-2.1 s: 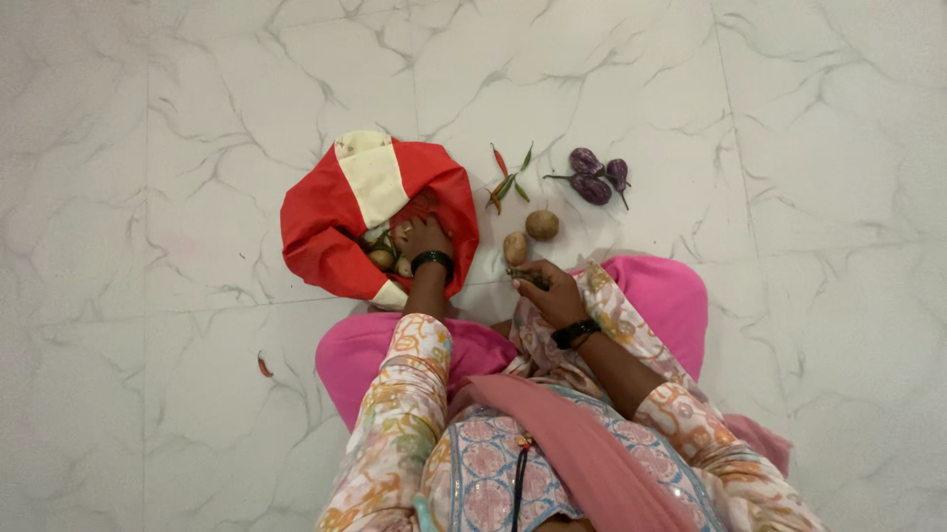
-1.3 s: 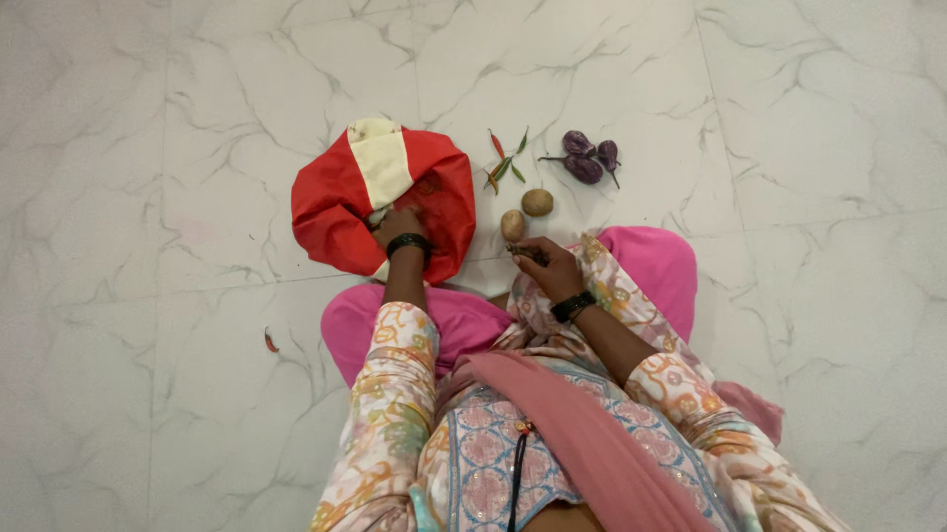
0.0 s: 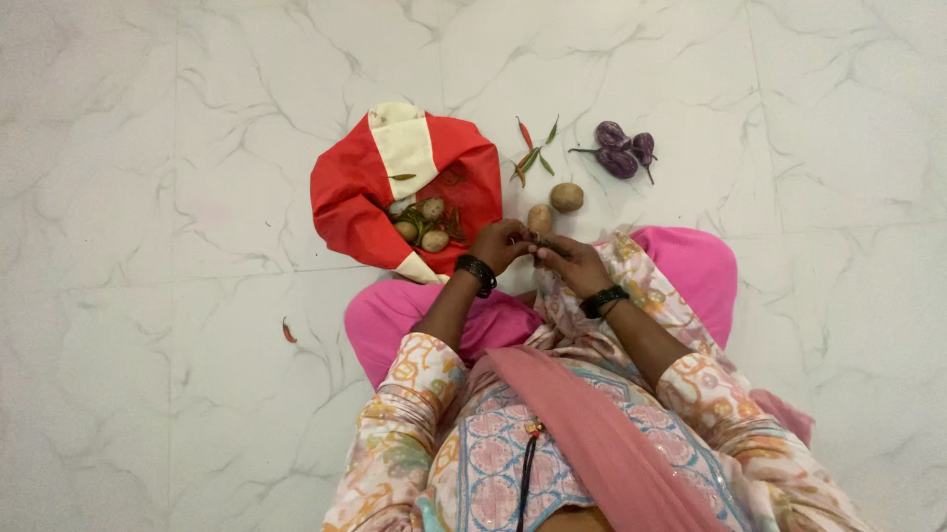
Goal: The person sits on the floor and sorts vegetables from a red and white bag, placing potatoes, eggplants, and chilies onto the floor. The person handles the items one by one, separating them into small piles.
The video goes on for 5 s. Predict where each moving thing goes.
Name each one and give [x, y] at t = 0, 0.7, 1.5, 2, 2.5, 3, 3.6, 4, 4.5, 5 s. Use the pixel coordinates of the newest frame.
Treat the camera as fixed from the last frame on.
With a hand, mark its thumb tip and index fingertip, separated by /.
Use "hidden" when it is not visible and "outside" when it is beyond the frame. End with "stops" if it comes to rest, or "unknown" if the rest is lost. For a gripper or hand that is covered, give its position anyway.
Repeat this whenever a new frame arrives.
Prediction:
olive green chili: hidden hidden hidden hidden hidden [504, 187] [526, 153] stops
left hand: [533, 248]/[527, 239] [527, 235]/[520, 232] [531, 241]/[525, 241] [528, 231]/[522, 236] [523, 231]/[519, 234] [489, 194]/[482, 199] [444, 203]/[413, 183] [432, 198]/[409, 187] [429, 206]/[421, 201] [406, 184]/[402, 176]
right hand: [544, 251]/[535, 241] [547, 251]/[545, 237] [542, 255]/[544, 240] [539, 255]/[540, 239] [538, 254]/[539, 240] [530, 257]/[535, 244] stops

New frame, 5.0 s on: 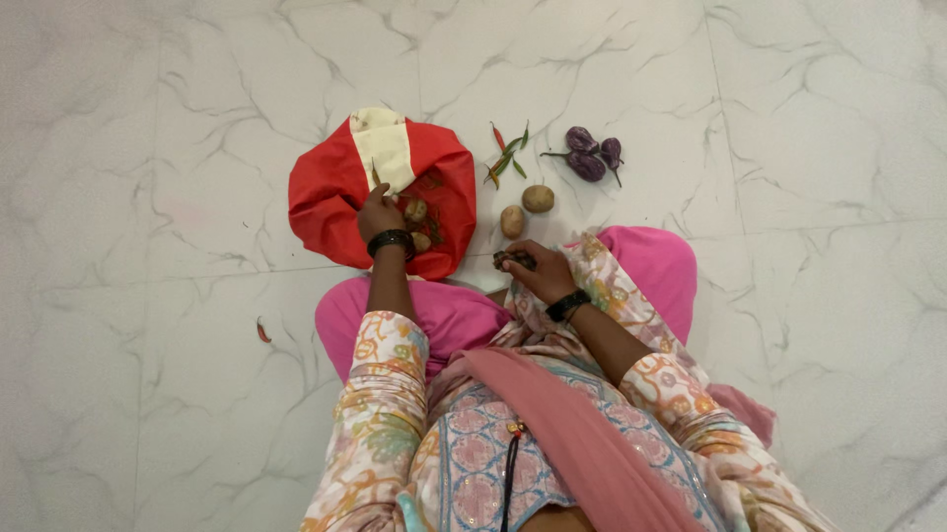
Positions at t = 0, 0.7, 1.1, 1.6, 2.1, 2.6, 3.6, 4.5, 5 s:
bunch of green chilies: [513, 259] [536, 232] [526, 245] [535, 243] [540, 234] [513, 241] [528, 244] stops
left hand: [391, 194]/[387, 185] [507, 244]/[510, 243] [511, 237]/[513, 230] [501, 234]/[500, 231] [504, 235]/[505, 226] [507, 238]/[508, 234] [513, 244]/[510, 238] [513, 245]/[509, 247] [503, 232]/[496, 233]
right hand: [507, 265]/[512, 251] [542, 238]/[537, 227] [528, 246]/[520, 235] [528, 248]/[530, 237] [547, 232]/[542, 228] [527, 250]/[519, 235] [527, 252]/[527, 240] stops

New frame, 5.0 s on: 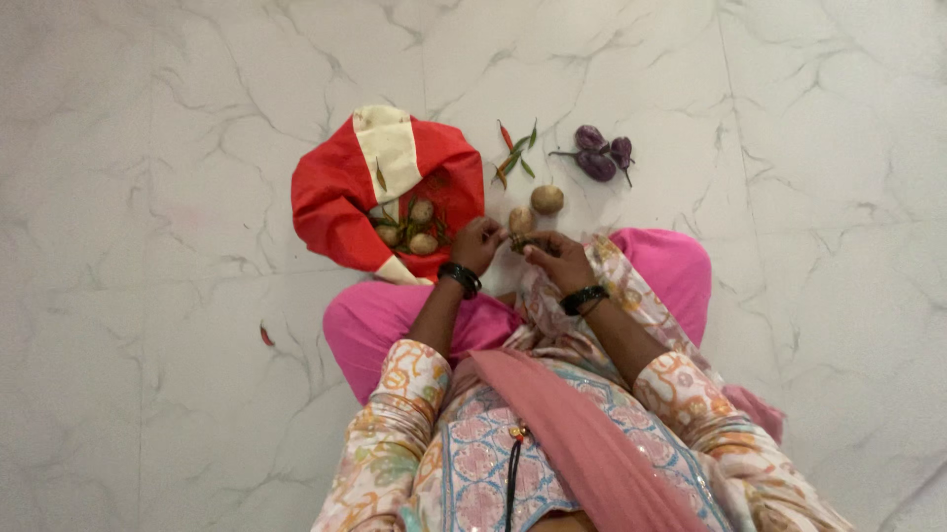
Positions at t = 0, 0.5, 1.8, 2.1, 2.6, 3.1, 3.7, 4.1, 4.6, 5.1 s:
dark green chili: hidden [495, 217] [500, 132] stops
left hand: [505, 232]/[498, 233] [480, 219]/[475, 221] [449, 224]/[436, 206] [453, 219]/[443, 217] [500, 231]/[504, 224] [534, 242]/[519, 226] [537, 247]/[532, 235] [534, 243]/[520, 232] [532, 244]/[525, 230] [525, 234]/[522, 226]
right hand: [529, 252]/[527, 242] [532, 249]/[530, 238] [519, 262]/[521, 248] [520, 259]/[520, 246] [546, 230]/[538, 221] [537, 244]/[535, 233] [546, 233]/[542, 230] [546, 240]/[543, 233] [543, 240]/[537, 232] [557, 234]/[550, 224]

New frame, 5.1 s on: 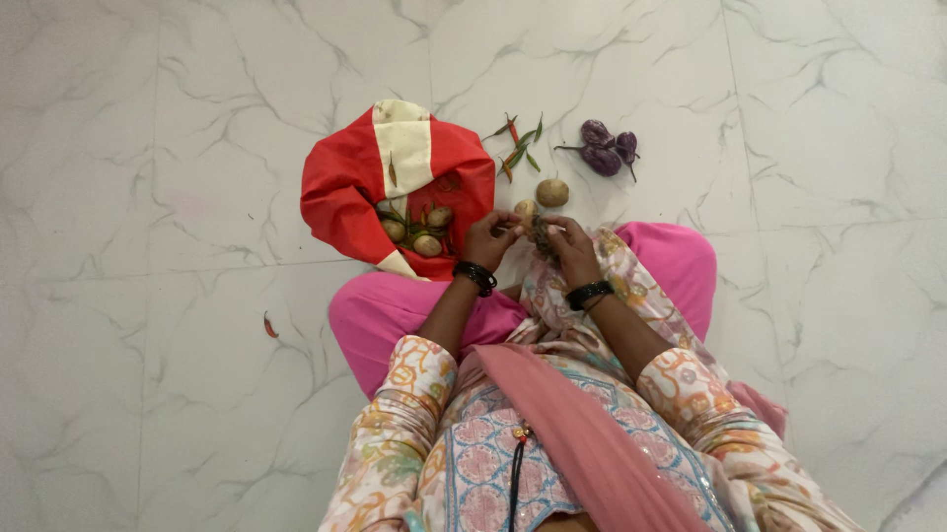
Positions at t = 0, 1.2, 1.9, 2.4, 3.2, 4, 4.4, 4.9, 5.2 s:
bunch of green chilies: [543, 236] [531, 238] [536, 231] [521, 237] [538, 230] [525, 235] stops
small orange chili: hidden hidden hidden hidden [506, 195] [544, 138] stops
left hand: [519, 230]/[516, 222] [528, 247]/[516, 244] [505, 219]/[502, 219] [519, 247]/[523, 230] [489, 175]/[501, 174] [456, 232]/[426, 179] [449, 190]/[430, 171] [444, 254]/[418, 203] [440, 233]/[426, 209]
right hand: [552, 230]/[544, 221] [535, 238]/[525, 239] [532, 239]/[530, 229] [524, 247]/[526, 223] [542, 235]/[541, 217] [529, 242]/[526, 225] stops

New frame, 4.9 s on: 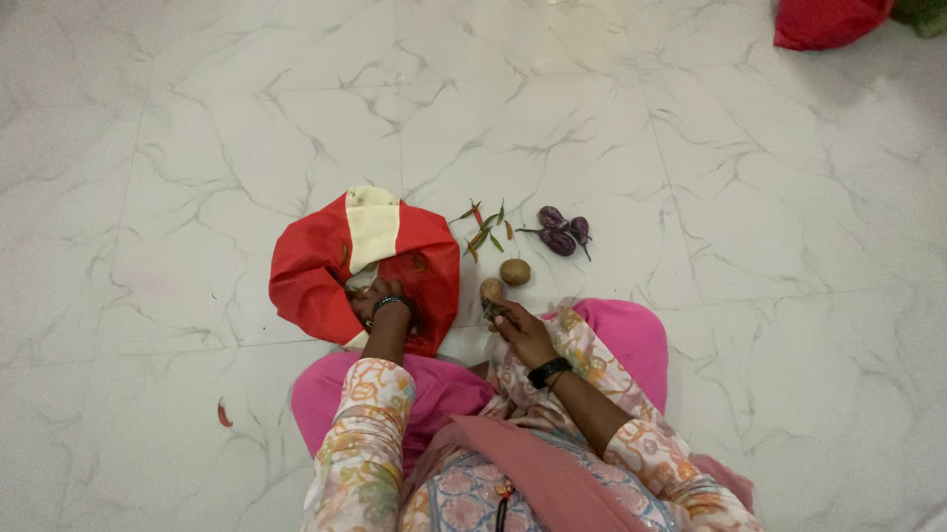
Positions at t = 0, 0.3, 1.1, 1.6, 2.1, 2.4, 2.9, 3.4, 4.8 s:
bunch of green chilies: [494, 312] [496, 310] [498, 308] [500, 305] [507, 293] [493, 297] [491, 303] stops
left hand: [418, 331]/[394, 282] [414, 311]/[400, 288] [390, 261]/[379, 261] [390, 254]/[388, 249] [462, 291]/[458, 287] [483, 301]/[485, 304] [477, 302]/[479, 299] [487, 307]/[488, 302] [486, 301]/[481, 302]
right hand: [496, 317]/[496, 302] [496, 318]/[495, 303] [496, 315]/[495, 299] [509, 303]/[501, 292] [521, 291]/[511, 281] [508, 299]/[501, 285] [499, 310]/[493, 292] [502, 305]/[501, 292] [498, 304]/[488, 299]

